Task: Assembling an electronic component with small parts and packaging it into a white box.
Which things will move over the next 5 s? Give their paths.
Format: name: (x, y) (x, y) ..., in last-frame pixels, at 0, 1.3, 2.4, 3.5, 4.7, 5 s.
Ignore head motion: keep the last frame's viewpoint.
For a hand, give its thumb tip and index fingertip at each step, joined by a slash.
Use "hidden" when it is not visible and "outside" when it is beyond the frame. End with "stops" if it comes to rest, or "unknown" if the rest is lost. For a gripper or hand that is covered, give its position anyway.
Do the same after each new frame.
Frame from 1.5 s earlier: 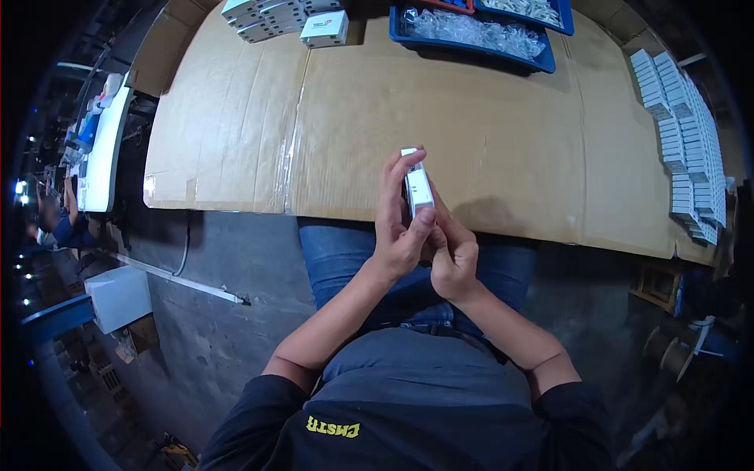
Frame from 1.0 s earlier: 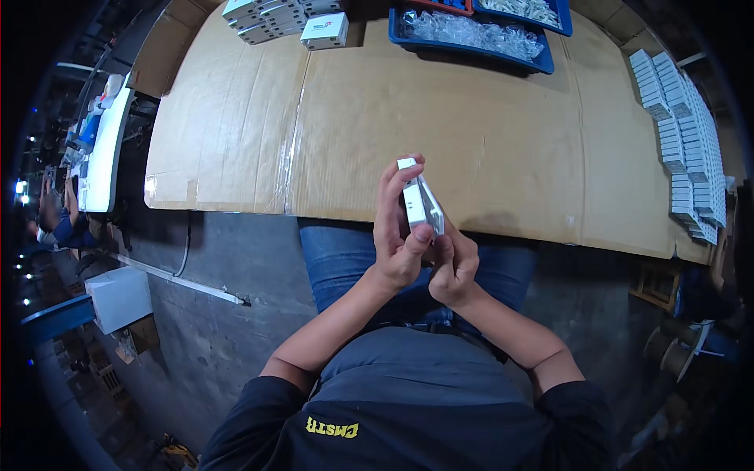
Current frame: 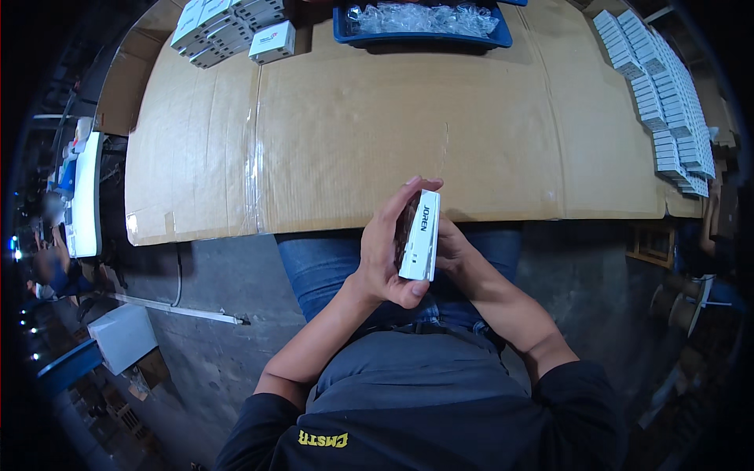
white plastic box base: (419, 234) (384, 203) (366, 197) (389, 178) (368, 153) (369, 150)
white square box lid: (435, 235) (398, 204) (376, 198) (465, 129) (454, 156) (451, 154)
left hand: (432, 293)/(410, 176) (386, 228)/(380, 174) (365, 181)/(407, 182) (385, 177)/(384, 135) (372, 171)/(344, 121) (369, 178)/(346, 128)
right hand: (430, 213)/(395, 206) (397, 206)/(387, 185) (395, 230)/(393, 159) (466, 135)/(481, 119) (454, 172)/(451, 125) (466, 133)/(468, 106)

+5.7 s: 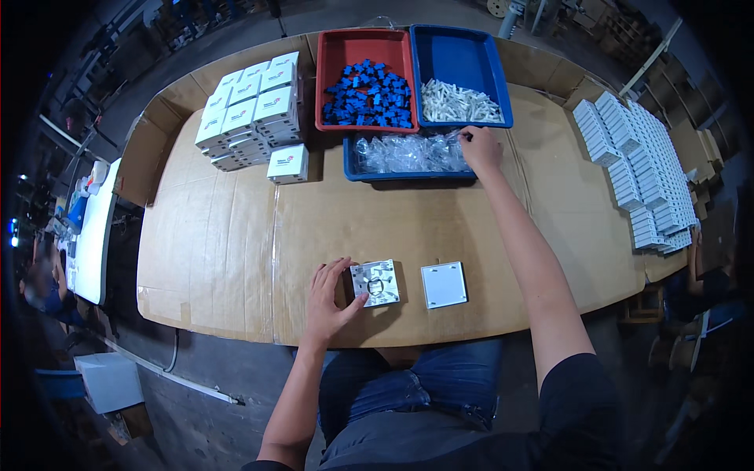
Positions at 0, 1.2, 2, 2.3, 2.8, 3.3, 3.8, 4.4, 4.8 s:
small clear plastic bag: (459, 141) (425, 257) (394, 281) (408, 290) (399, 279) (389, 286) (396, 277) (395, 290) (395, 287)
left hand: (364, 295)/(347, 261) (410, 276)/(417, 277) (368, 275)/(378, 269) (390, 286)/(394, 280) (390, 287)/(389, 281) (390, 294)/(393, 287) (394, 297)/(389, 292) (377, 287)/(384, 278) (391, 290)/(360, 257)
right hand: (461, 137)/(465, 135) (440, 255)/(435, 251) (411, 281)/(406, 283) (422, 282)/(418, 284) (402, 287)/(402, 280) (396, 294)/(395, 284) (403, 287)/(402, 279) (406, 284)/(404, 270) (404, 283)/(401, 275)

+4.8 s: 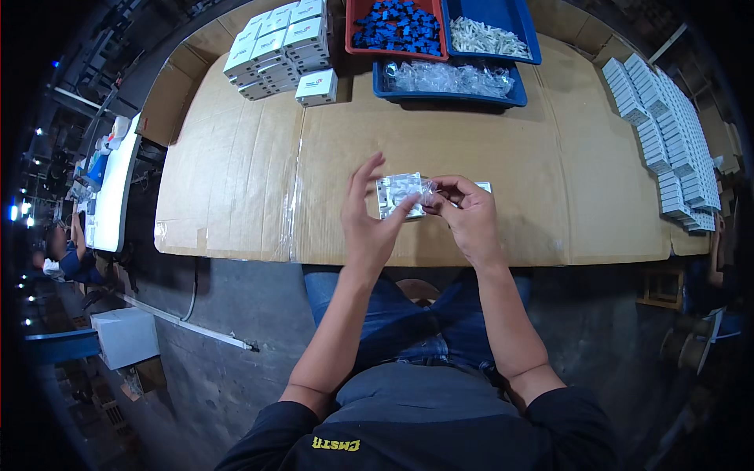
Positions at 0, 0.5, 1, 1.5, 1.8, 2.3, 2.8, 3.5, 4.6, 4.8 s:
small clear plastic bag: (421, 194) (421, 204) (420, 241) (428, 240) (416, 234) (422, 247) (425, 246) (422, 232) (421, 243) (425, 242)
small translucent white sleeve: hidden hidden hidden hidden hidden hidden (518, 38) (466, 158) (424, 247) hidden
left hand: (417, 194)/(385, 158) (426, 219)/(422, 188) (427, 221)/(441, 226) (424, 223)/(435, 237) (412, 214)/(433, 241) (420, 223)/(437, 253) (425, 222)/(442, 253) (417, 208)/(443, 236) (423, 216)/(439, 234) (423, 216)/(438, 235)
right hand: (430, 192)/(427, 185) (441, 191)/(440, 181) (437, 195)/(411, 199) (427, 231)/(409, 222) (477, 122)/(473, 118) (507, 45)/(509, 44) (509, 35)/(510, 35) (472, 155)/(467, 151) (430, 226)/(429, 239) (427, 224)/(423, 238)

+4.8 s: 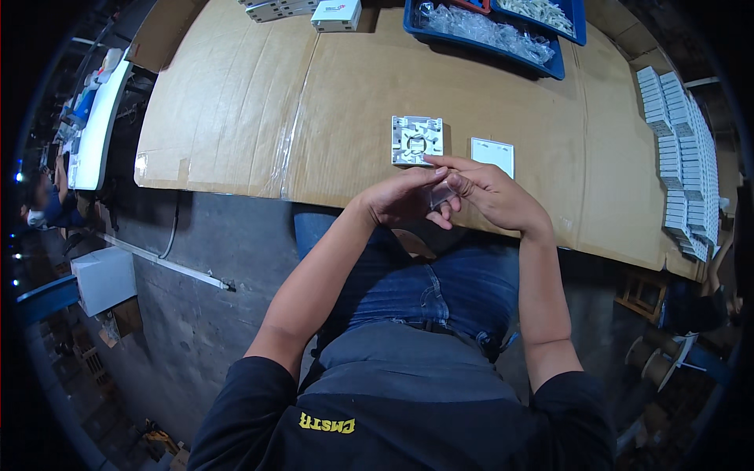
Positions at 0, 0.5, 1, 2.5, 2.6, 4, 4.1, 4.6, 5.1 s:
small translucent white sleeve: hidden hidden hidden (564, 4) (569, 5) (453, 172) (452, 173) hidden hidden
right hand: (448, 176)/(438, 191) (447, 189)/(434, 197) (515, 80)/(510, 79) (578, 6)/(574, 4) (582, 8)/(577, 5) (462, 175)/(461, 167) (464, 176)/(463, 167) (456, 189)/(454, 190) (442, 174)/(433, 172)

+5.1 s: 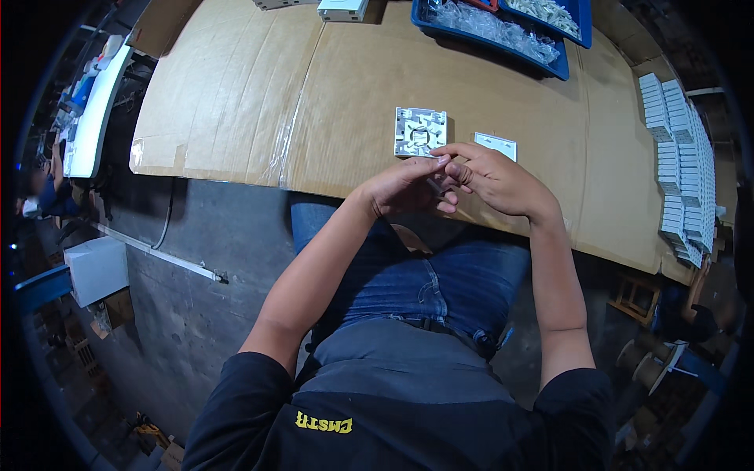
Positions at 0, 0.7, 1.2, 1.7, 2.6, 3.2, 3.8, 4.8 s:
small translucent white sleeve: hidden hidden hidden outside (527, 102) (454, 175) hidden hidden
left hand: (445, 158)/(456, 173) (439, 157)/(466, 180) (441, 161)/(466, 185) (442, 163)/(465, 188) (439, 151)/(466, 172) (446, 162)/(464, 173) stops
right hand: (446, 168)/(436, 166) (539, 40)/(539, 41) (557, 3)/(557, 3) (545, 4)/(546, 3) (544, 103)/(539, 92) (467, 172)/(461, 165) (457, 174)/(445, 172) (469, 144)/(459, 146)

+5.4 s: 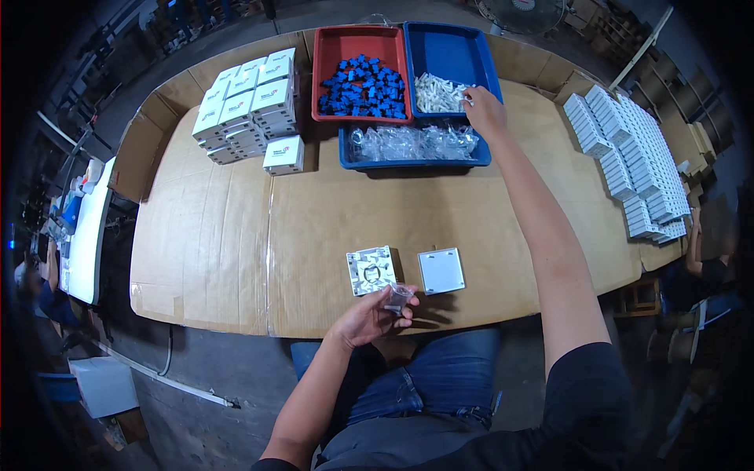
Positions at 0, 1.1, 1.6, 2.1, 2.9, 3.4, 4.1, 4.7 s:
small translucent white sleeve: (467, 99) (433, 226) (402, 291) (403, 300) hidden hidden hidden hidden
small translucent white sleeve: hidden hidden hidden hidden hidden hidden (467, 96) (506, 95)
right hand: (465, 101)/(467, 96) (448, 229)/(445, 223) (415, 291)/(409, 287) (411, 299)/(406, 298) (396, 293)/(393, 295) (433, 216)/(432, 216) (465, 102)/(468, 102) (509, 114)/(502, 112)

